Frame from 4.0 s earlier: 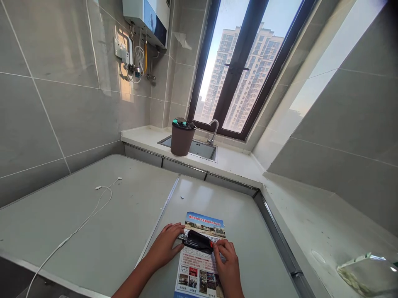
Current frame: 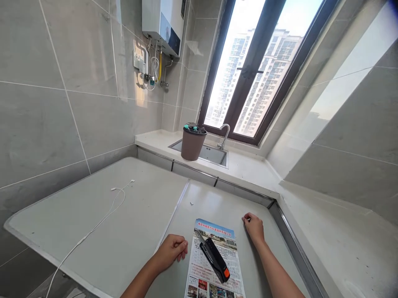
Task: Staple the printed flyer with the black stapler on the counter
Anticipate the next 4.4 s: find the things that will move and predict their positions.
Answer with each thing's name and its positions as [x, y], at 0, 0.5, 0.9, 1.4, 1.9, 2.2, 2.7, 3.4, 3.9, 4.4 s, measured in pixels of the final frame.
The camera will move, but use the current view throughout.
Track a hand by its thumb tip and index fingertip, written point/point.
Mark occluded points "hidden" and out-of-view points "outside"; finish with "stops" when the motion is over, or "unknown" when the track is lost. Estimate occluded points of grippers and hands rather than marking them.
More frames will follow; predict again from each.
left hand: [190, 240]/[187, 255] [190, 237]/[188, 251] [187, 211]/[194, 200] [188, 216]/[194, 215] [180, 241]/[190, 233] [192, 255]/[200, 246] [194, 258]/[203, 251] [198, 261]/[201, 261] stops
right hand: [245, 218]/[245, 220] [252, 248]/[252, 253] [251, 265]/[249, 264] [252, 263]/[248, 264] [254, 265]/[250, 268] [229, 266]/[229, 257] [221, 270]/[219, 256] stops

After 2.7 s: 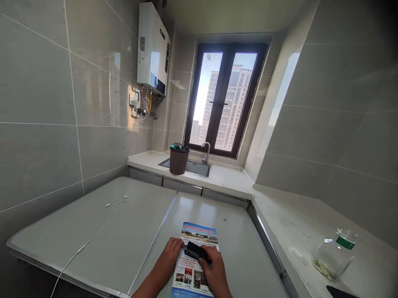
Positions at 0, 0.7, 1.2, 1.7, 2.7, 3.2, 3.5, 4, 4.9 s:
black stapler: [198, 252] [196, 255] [196, 255] [197, 255] [194, 269] [217, 253] [242, 268] [239, 271] [233, 275]
left hand: [180, 252]/[187, 244] [183, 254]/[186, 254] [184, 253]/[185, 255] [182, 254]/[186, 255] [180, 262]/[182, 262] [185, 261]/[189, 249] [188, 264]/[192, 250] [209, 283]/[208, 262] outside/[212, 266]
right hand: [202, 257]/[200, 246] [201, 259]/[200, 248] [202, 259]/[201, 248] [202, 259]/[201, 248] [201, 264]/[198, 258] [218, 253]/[220, 246] [243, 266]/[245, 258] [239, 269]/[239, 260] [236, 272]/[228, 260]

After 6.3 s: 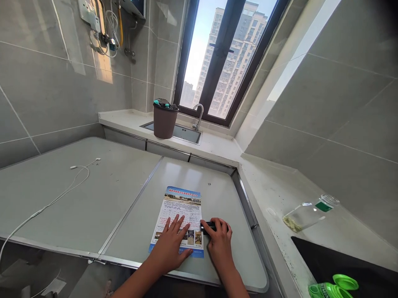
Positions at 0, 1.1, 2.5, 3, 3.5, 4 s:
black stapler: [210, 228] [175, 208] [204, 218] stops
printed flyer: [179, 220] [180, 220] [206, 218] stops
left hand: [190, 251]/[191, 224] [102, 195]/[100, 190] [98, 202]/[98, 190] [97, 204]/[98, 192] [99, 202]/[98, 191] [99, 201]/[98, 191]
right hand: [217, 239]/[201, 222] [181, 222]/[179, 200] unknown

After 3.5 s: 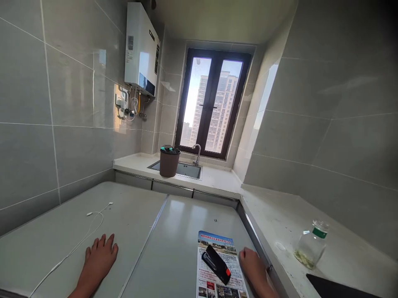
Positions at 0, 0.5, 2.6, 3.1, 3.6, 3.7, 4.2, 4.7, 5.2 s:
black stapler: [216, 264] [216, 264] [216, 264] [216, 264] [163, 247] [162, 248] [181, 252] [218, 247] [220, 249]
printed flyer: [220, 268] [220, 268] [220, 268] [220, 268] [220, 268] [220, 268] [183, 258] [186, 263] [184, 258]
left hand: [112, 249]/[112, 237] [112, 248]/[112, 238] [111, 247]/[112, 237] [112, 246]/[112, 236] [130, 244]/[135, 240] [146, 245]/[152, 241] [162, 257]/[166, 245] [165, 258]/[170, 251] [196, 285]/[193, 261]

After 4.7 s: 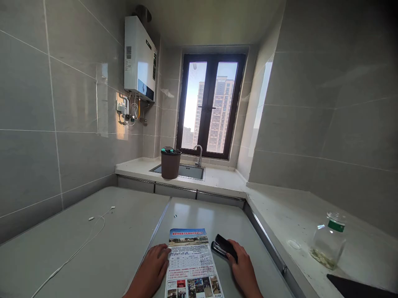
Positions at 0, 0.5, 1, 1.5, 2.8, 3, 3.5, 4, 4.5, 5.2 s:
black stapler: [225, 248] [227, 250] [224, 260] [223, 263] [221, 266] [221, 266] [220, 264] [229, 256] [228, 251] [200, 248]
printed flyer: [191, 267] [189, 262] [188, 263] [187, 263] [184, 263] [184, 263] [184, 263] [186, 262] [185, 260] [194, 260]
left hand: [168, 261]/[173, 253] [202, 290]/[198, 263] outside/[199, 265] outside/[201, 265] [206, 288]/[215, 277] [206, 288]/[215, 278] [207, 289]/[215, 279] [204, 288]/[214, 268] [196, 258]/[199, 267] [188, 266]/[183, 260]
right hand: [229, 252]/[226, 240] [231, 254]/[227, 241] [223, 261]/[219, 249] [222, 263]/[215, 251] [223, 264]/[211, 255] [228, 270]/[209, 255] [230, 276]/[208, 258] [238, 264]/[227, 243] [232, 254]/[231, 244] [205, 252]/[202, 240]

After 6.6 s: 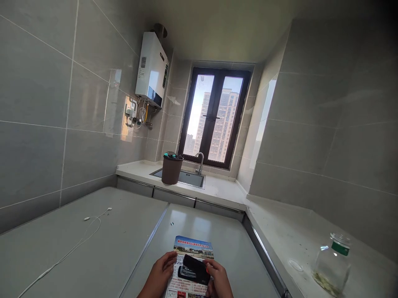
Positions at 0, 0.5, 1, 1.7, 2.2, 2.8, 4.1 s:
black stapler: [194, 270] [194, 268] [195, 269] [185, 265] [187, 262] [196, 262] [195, 264]
left hand: [176, 266]/[178, 254] [173, 275]/[178, 257] [170, 277]/[175, 254] [164, 250]/[170, 248] [165, 255]/[170, 247] [166, 255]/[169, 246] [175, 263]/[174, 260]
right hand: [204, 261]/[201, 263] [203, 261]/[204, 265] [207, 256]/[202, 263] [198, 276]/[189, 269] [197, 275]/[190, 268] [200, 268]/[202, 268] [196, 266]/[200, 265]

